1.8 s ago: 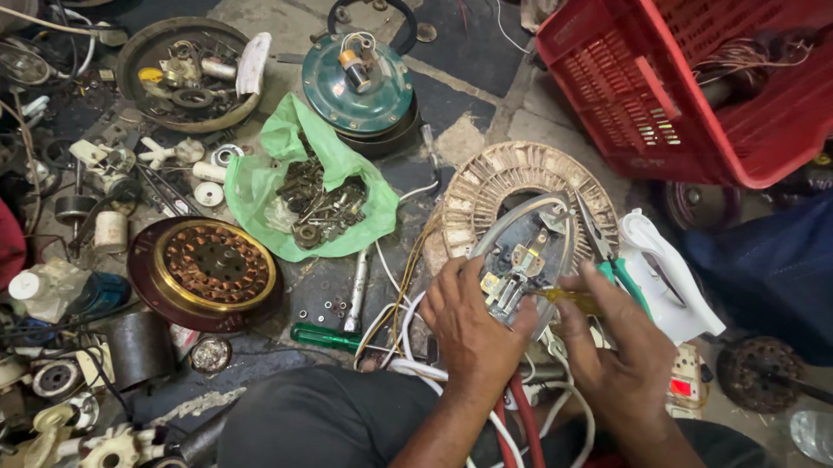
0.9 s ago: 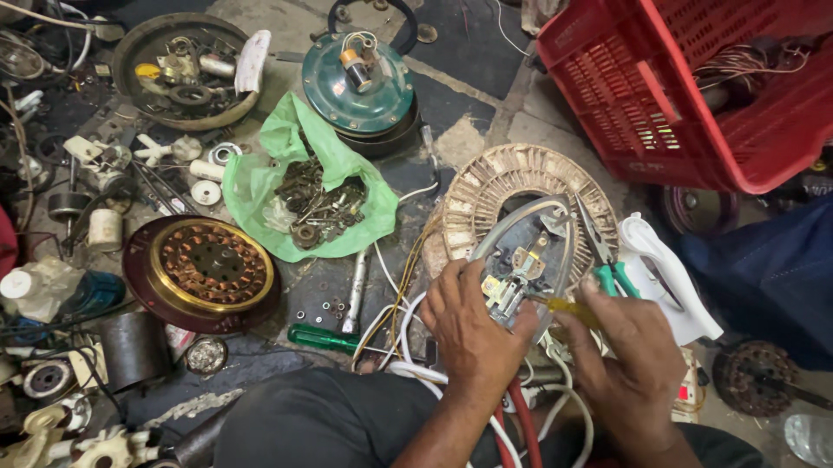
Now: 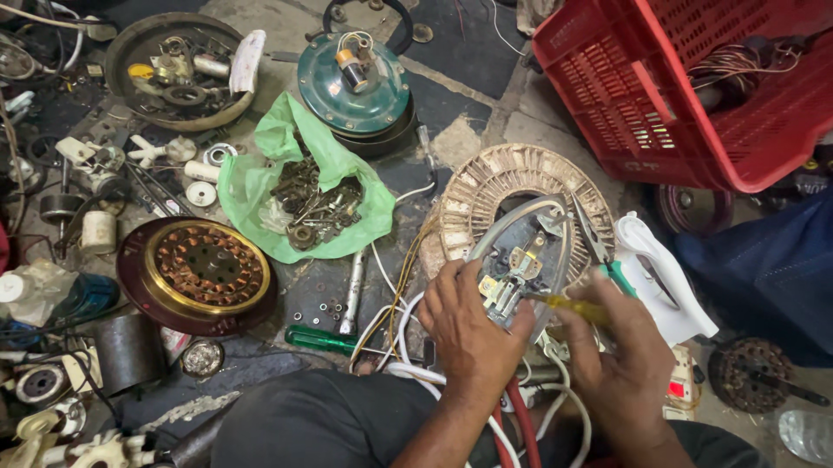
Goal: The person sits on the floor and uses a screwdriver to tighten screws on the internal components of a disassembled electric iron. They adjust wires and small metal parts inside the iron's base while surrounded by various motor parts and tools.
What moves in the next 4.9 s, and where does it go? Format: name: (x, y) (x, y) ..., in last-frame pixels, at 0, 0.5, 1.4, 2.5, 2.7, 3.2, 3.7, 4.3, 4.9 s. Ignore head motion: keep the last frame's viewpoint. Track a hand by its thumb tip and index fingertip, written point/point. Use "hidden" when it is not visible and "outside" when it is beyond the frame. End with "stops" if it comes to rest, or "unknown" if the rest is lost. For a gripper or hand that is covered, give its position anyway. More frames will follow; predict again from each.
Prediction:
yellow-handled screwdriver: (565, 304) (544, 282) (564, 281) (552, 282) (546, 282) (547, 284) (563, 281) (554, 263) (563, 261)
left hand: (526, 305)/(473, 261) (525, 311)/(478, 261) (529, 308)/(481, 262) (530, 309)/(482, 261) (535, 304)/(483, 261) (532, 311)/(483, 263) (535, 308)/(485, 262) stops
right hand: (564, 312)/(593, 274) (528, 286)/(527, 267) (530, 295)/(533, 284) (530, 287)/(533, 274) (530, 279)/(536, 266) (530, 286)/(537, 277) (532, 288)/(531, 281) (535, 284)/(535, 283) (537, 276)/(538, 266)

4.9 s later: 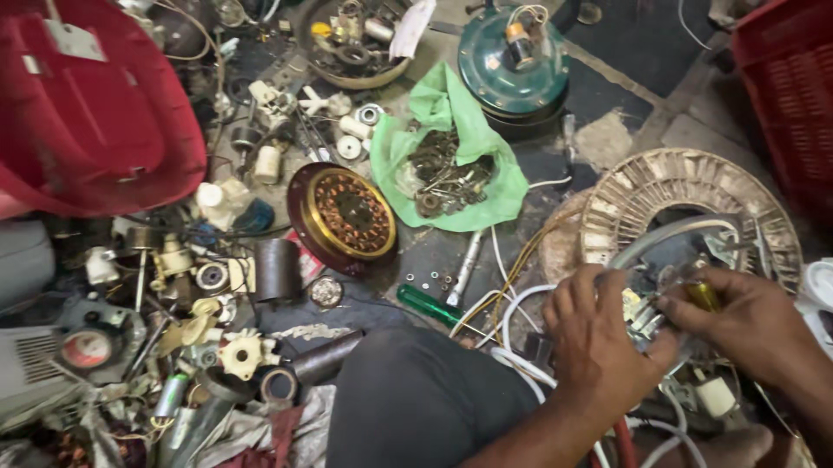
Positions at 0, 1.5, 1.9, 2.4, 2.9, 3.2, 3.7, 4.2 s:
yellow-handled screwdriver: (700, 295) (598, 437) (604, 434) (661, 430) (649, 428) (631, 415) (611, 405) (604, 416)
green-handled screwdriver: (432, 307) (432, 307) (432, 307) (432, 307) (432, 307) (437, 332) (443, 323) (443, 323)
left hand: (665, 332)/(617, 273) (558, 436)/(555, 424) (577, 440)/(576, 431) (403, 289)/(411, 276) (400, 339)/(409, 306) (396, 356)/(402, 336) (434, 321)/(448, 304) (425, 306)/(419, 295)
right hand: (663, 304)/(664, 294) (568, 427)/(553, 423) (579, 435)/(570, 449) (626, 429)/(618, 426) (610, 435)/(592, 413) (591, 421)/(576, 404) (578, 411)/(563, 409) (574, 424)/(565, 411)

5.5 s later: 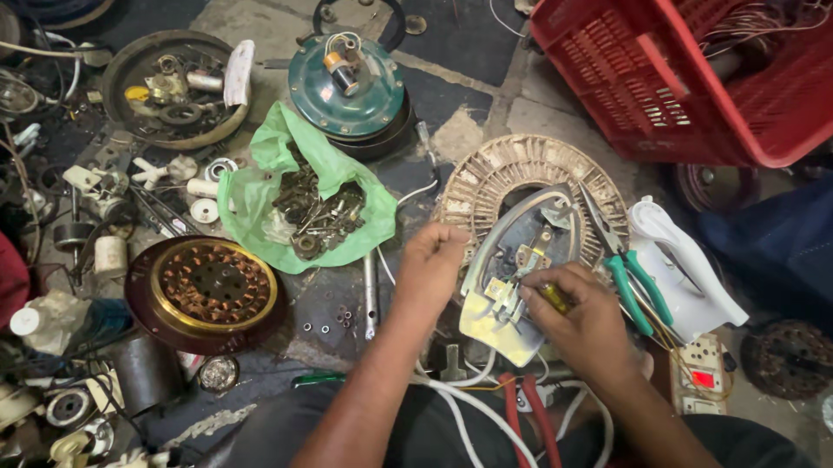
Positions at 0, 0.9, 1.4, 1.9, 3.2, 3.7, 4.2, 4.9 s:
yellow-handled screwdriver: (553, 296) (565, 314) (562, 304) (557, 300) (561, 300) (559, 302) (561, 300) (634, 283)
left hand: (462, 242)/(470, 239) (491, 243)/(494, 243) (494, 241)/(495, 242) (496, 241)/(496, 242) (493, 243)/(496, 245) (493, 243)/(494, 244) (493, 245)/(495, 245) (511, 292)/(503, 265)
right hand: (527, 296)/(529, 283) (535, 296)/(541, 283) (537, 293)/(546, 288) (536, 290)/(548, 292) (531, 291)/(546, 290) (535, 290)/(550, 294) (530, 289)/(544, 287) (626, 274)/(645, 246)

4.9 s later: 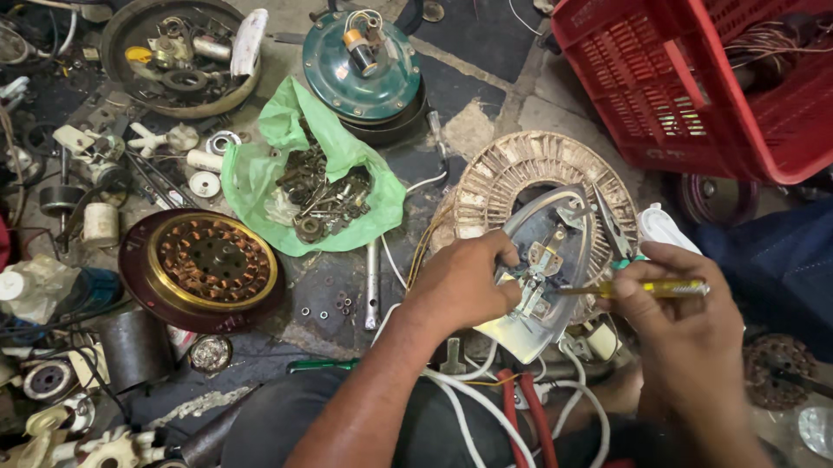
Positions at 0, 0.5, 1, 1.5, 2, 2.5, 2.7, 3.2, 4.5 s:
yellow-handled screwdriver: (635, 289) (611, 300) (605, 303) (590, 295) (597, 289) (612, 295) (577, 293) (574, 278) (595, 296)
left hand: (513, 290)/(506, 262) (525, 292)/(514, 273) (526, 292)/(516, 274) (527, 293)/(528, 272) (524, 293)/(529, 278) (527, 292)/(527, 278) (526, 292)/(525, 277) (527, 292)/(524, 276) (519, 300)/(518, 284)
right hand: (629, 280)/(649, 253) (592, 303)/(638, 275) (583, 306)/(627, 279) (572, 299)/(610, 251) (569, 285)/(607, 247) (585, 294)/(600, 266) (542, 293)/(546, 292) (544, 284)/(547, 285) (593, 309)/(621, 277)

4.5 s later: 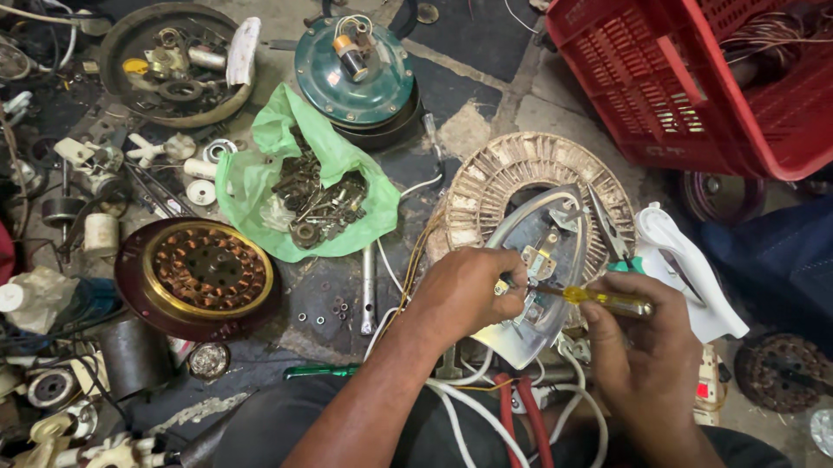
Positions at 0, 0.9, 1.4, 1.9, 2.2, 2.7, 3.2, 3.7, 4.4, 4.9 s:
yellow-handled screwdriver: (594, 298) (592, 301) (593, 302) (589, 300) (593, 287) (597, 287) (585, 276) (597, 281) (591, 290) (583, 285)
right hand: (592, 311)/(620, 278) (573, 306)/(619, 281) (574, 311)/(628, 281) (571, 304)/(623, 274) (574, 288)/(628, 253) (580, 291)/(634, 259) (575, 284)/(614, 231) (579, 281)/(629, 251) (577, 299)/(628, 260) (571, 295)/(612, 248)

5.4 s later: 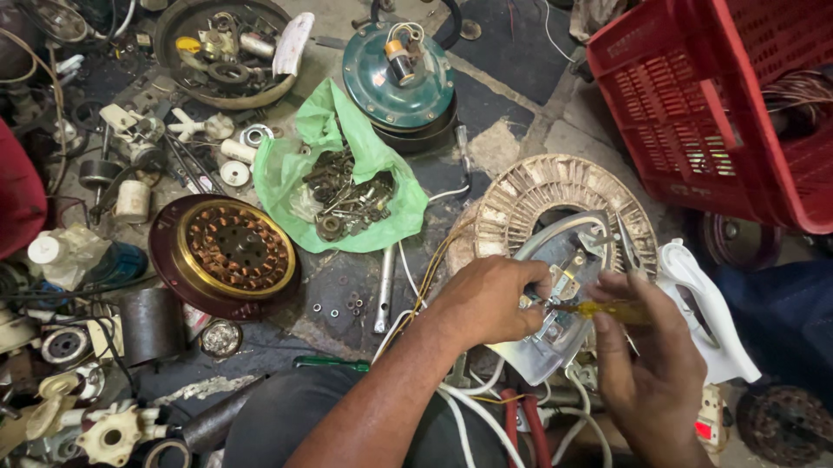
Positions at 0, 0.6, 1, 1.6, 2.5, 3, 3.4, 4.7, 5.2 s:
yellow-handled screwdriver: (600, 309) (599, 313) (595, 308) (593, 312) (545, 285) (616, 266) (606, 307) (565, 301) (573, 304)
left hand: (535, 315)/(537, 295) (536, 317)/(537, 297) (535, 318)/(536, 296) (533, 318)/(536, 297) (468, 206)/(520, 232) (504, 242)/(518, 231) (517, 299)/(524, 288) (528, 290)/(528, 286) (529, 295)/(534, 291)
right hand: (596, 319)/(630, 276) (589, 315)/(623, 273) (595, 321)/(624, 269) (585, 318)/(623, 285) (520, 279)/(527, 257) (582, 261)/(581, 260) (573, 302)/(567, 300) (545, 305)/(546, 292) (550, 304)/(556, 293)

